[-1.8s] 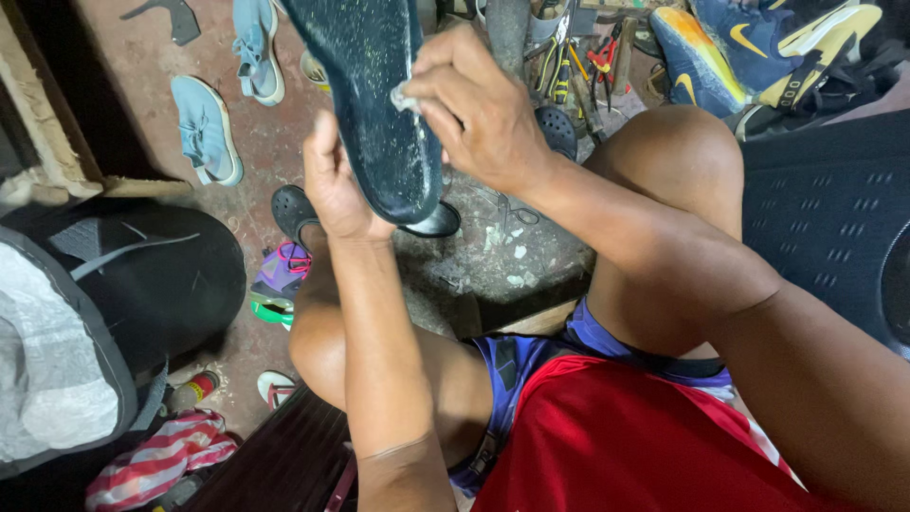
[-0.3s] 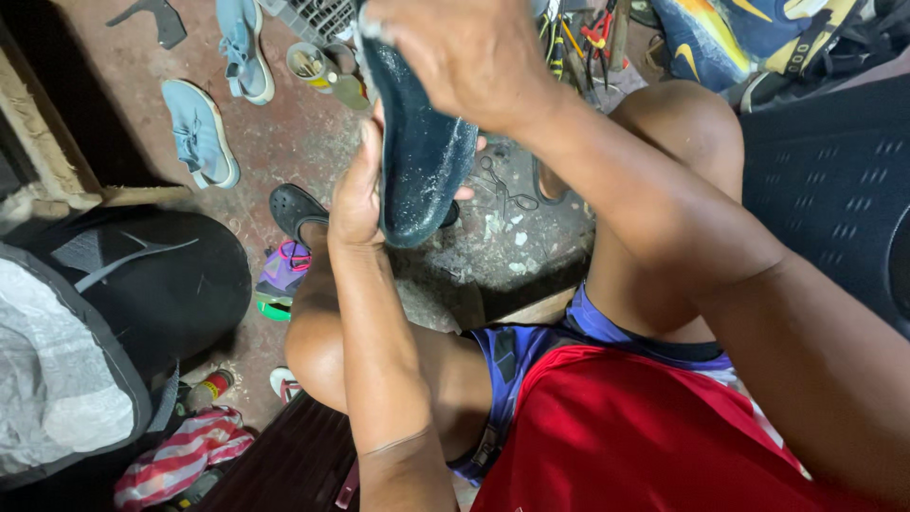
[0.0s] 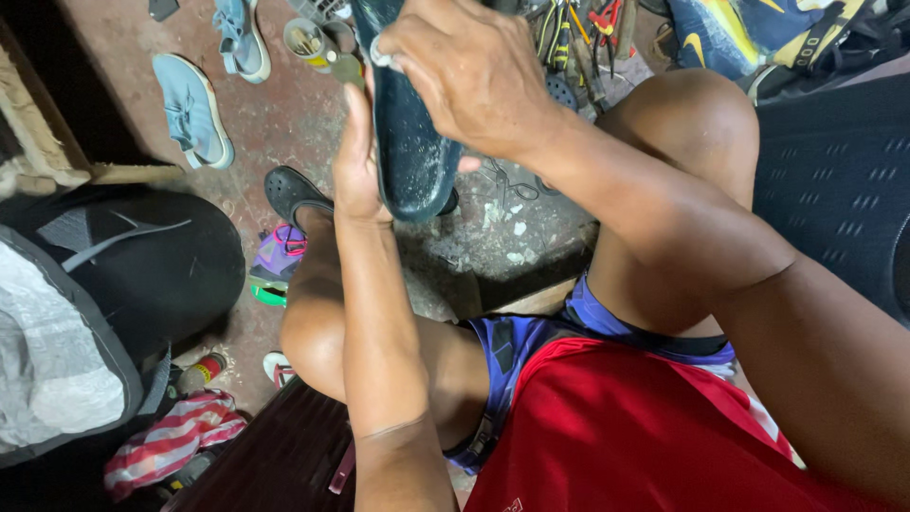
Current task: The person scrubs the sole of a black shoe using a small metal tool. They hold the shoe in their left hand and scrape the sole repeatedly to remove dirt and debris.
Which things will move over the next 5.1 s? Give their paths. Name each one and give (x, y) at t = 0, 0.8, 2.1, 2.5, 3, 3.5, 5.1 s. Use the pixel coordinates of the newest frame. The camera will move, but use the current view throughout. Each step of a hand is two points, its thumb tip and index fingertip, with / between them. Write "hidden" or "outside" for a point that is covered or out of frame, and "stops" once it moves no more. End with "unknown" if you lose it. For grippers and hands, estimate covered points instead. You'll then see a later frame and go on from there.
black rubber shoe sole: (409, 107) (396, 83) (380, 85) (381, 86) (381, 73) (373, 75) (249, 116)
small white cloth wad: (381, 53) (396, 107) (373, 118) (438, 219) (393, 136) (377, 124) hidden
left hand: (343, 94)/(410, 60) (332, 69)/(352, 8) (298, 75)/(361, 43) (299, 80)/(368, 24) (313, 71)/(324, 14) (323, 73)/(323, 17) (175, 103)/(199, 79)
right hand: (406, 63)/(399, 53) (423, 116)/(415, 107) (408, 129)/(392, 123) (451, 209)/(444, 214) (410, 142)/(416, 140) (401, 133)/(395, 127) (461, 200)/(447, 164)

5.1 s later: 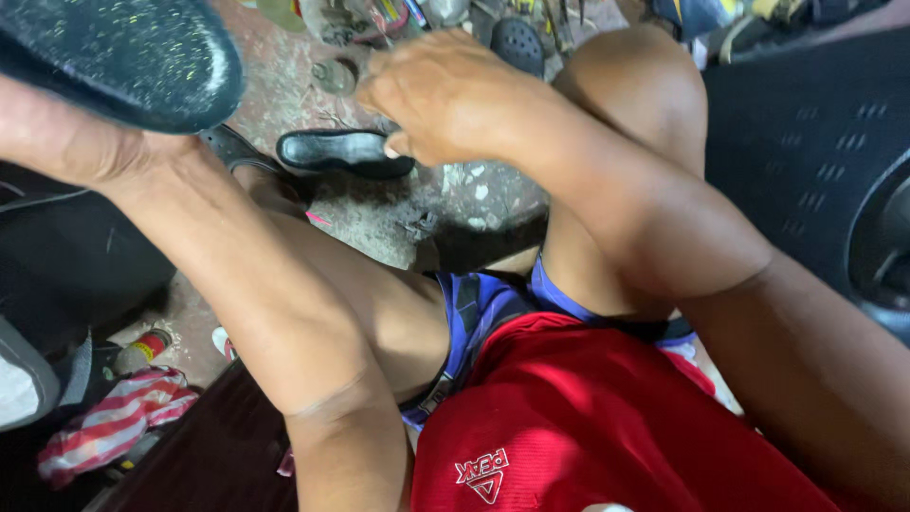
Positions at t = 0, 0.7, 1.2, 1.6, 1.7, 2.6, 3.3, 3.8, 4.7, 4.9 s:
black rubber shoe sole: (100, 43) (70, 116) (94, 55) outside outside outside (29, 54) outside (172, 96) (178, 91)
metal scissors: hidden hidden hidden (449, 114) (449, 114) (443, 121) (444, 155) (396, 123) (216, 118) (211, 119)
left hand: outside outside outside (80, 90)/(31, 49) (72, 87)/(10, 44) outside outside outside (155, 162)/(225, 164) (160, 155)/(228, 148)
right hand: (398, 154)/(380, 111) (444, 111)/(443, 104) (429, 164)/(437, 150) (433, 132)/(455, 105) (434, 134)/(456, 110) (441, 139)/(463, 117) (444, 171)/(440, 154) (402, 150)/(425, 147) (269, 145)/(254, 121) (266, 141)/(248, 122)

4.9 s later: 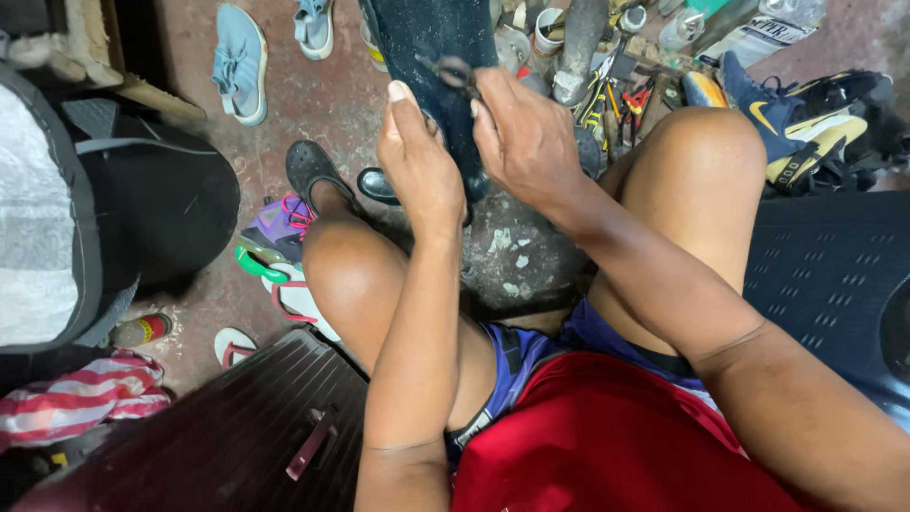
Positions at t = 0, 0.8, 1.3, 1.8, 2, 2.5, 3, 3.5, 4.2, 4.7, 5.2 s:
black rubber shoe sole: (434, 57) (445, 62) (454, 66) (456, 65) (460, 66) (448, 70) (450, 70) (442, 76) (456, 80) (462, 81) (463, 80)
metal scissors: (459, 78) (472, 86) (475, 98) (475, 101) (475, 94) (484, 81) (460, 104) (473, 95) (479, 110) (464, 111) (465, 114)
left hand: (392, 95)/(438, 109) (404, 97)/(447, 117) (410, 96)/(451, 117) (411, 99)/(452, 118) (412, 94)/(449, 122) (403, 98)/(437, 131) (399, 95)/(438, 122) (393, 100)/(422, 127) (391, 87)/(426, 73) (402, 94)/(446, 118) (420, 85)/(420, 67)
right hand: (478, 110)/(479, 90) (486, 119)/(488, 95) (494, 125)/(495, 106) (495, 126)/(495, 102) (494, 123)/(492, 98) (492, 116)/(494, 96) (483, 129)/(485, 107) (485, 127)/(490, 110) (489, 134)/(494, 115) (485, 134)/(489, 113) (482, 141)/(485, 119)

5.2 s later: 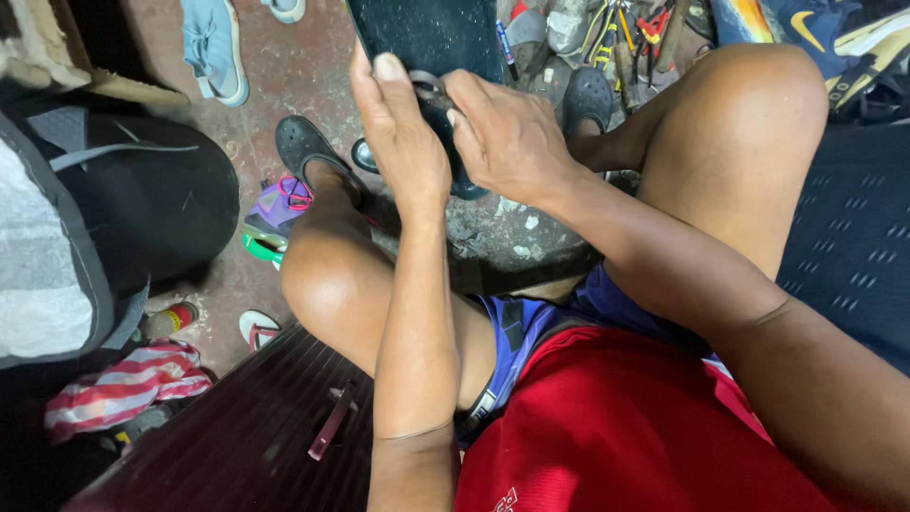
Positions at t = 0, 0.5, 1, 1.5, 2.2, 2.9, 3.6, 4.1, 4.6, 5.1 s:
black rubber shoe sole: (429, 50) (424, 84) (429, 97) (424, 100) (426, 103) (445, 129) (433, 124) stops
metal scissors: (434, 94) (460, 48) (460, 69) (452, 75) (446, 90) (444, 86) (438, 108) (448, 99) stops
left hand: (379, 66)/(380, 40) (373, 63)/(386, 29) (360, 66)/(402, 51) (333, 77)/(403, 59) (332, 81)/(379, 49) (379, 63)/(384, 43) (362, 62)/(373, 54) (359, 53)/(374, 54) (361, 58)/(377, 67) (364, 57)/(382, 77)
right hand: (458, 120)/(458, 95) (464, 80)/(480, 57) (462, 98)/(482, 74) (456, 108)/(468, 89) (457, 117)/(464, 93) (444, 112)/(459, 91) (442, 126)/(452, 105) (448, 122)/(457, 97) stops

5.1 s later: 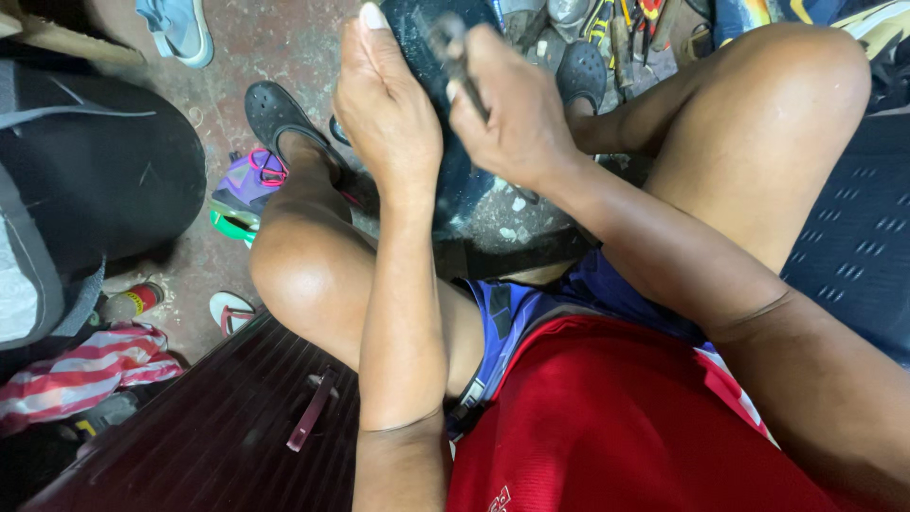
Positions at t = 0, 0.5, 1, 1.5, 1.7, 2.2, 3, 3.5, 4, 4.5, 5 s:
black rubber shoe sole: (438, 88) (441, 89) (447, 93) (443, 96) (441, 96) (439, 95) (434, 104) (442, 95) (423, 109) (410, 88) (420, 73)
metal scissors: (458, 65) (460, 62) (462, 65) (456, 74) (447, 85) (454, 71) (455, 75) (443, 105) (473, 80) (508, 113) (514, 99)
left hand: (367, 14)/(384, 39) (369, 15)/(386, 34) (370, 16)/(386, 30) (366, 20)/(383, 30) (365, 23)/(385, 41) (364, 28)/(382, 49) (349, 36)/(374, 45) (367, 30)/(382, 20) (325, 27)/(363, 50) (271, 37)/outside (306, 51)/outside
right hand: (456, 92)/(470, 66) (458, 90)/(472, 63) (458, 90)/(472, 68) (455, 96)/(472, 73) (453, 106)/(464, 78) (457, 98)/(472, 75) (458, 99)/(478, 76) (449, 117)/(460, 93) (470, 94)/(475, 74) (485, 82)/(482, 49) (488, 74)/(494, 41)

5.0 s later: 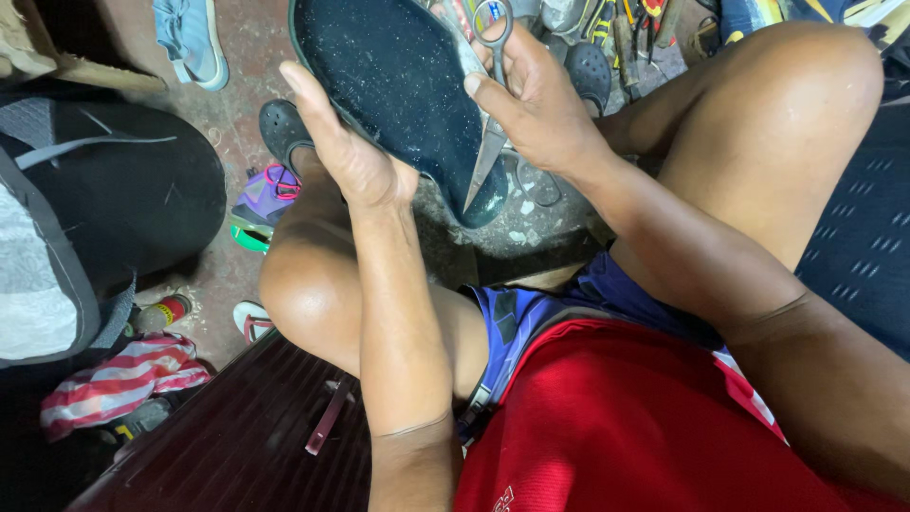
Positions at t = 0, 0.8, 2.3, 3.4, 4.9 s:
black rubber shoe sole: (398, 88) (391, 84) (382, 83) (374, 91) (369, 82)
metal scissors: (492, 107) (437, 111) (408, 118) (461, 71) (422, 82)
left hand: (285, 77)/(342, 22) (303, 97)/(355, 40) (315, 89)/(359, 48) (282, 104)/(317, 52) (286, 100)/(320, 47)
right hand: (465, 84)/(467, 52) (432, 130)/(443, 100) (415, 128)/(409, 108) (461, 90)/(469, 54) (432, 111)/(439, 87)

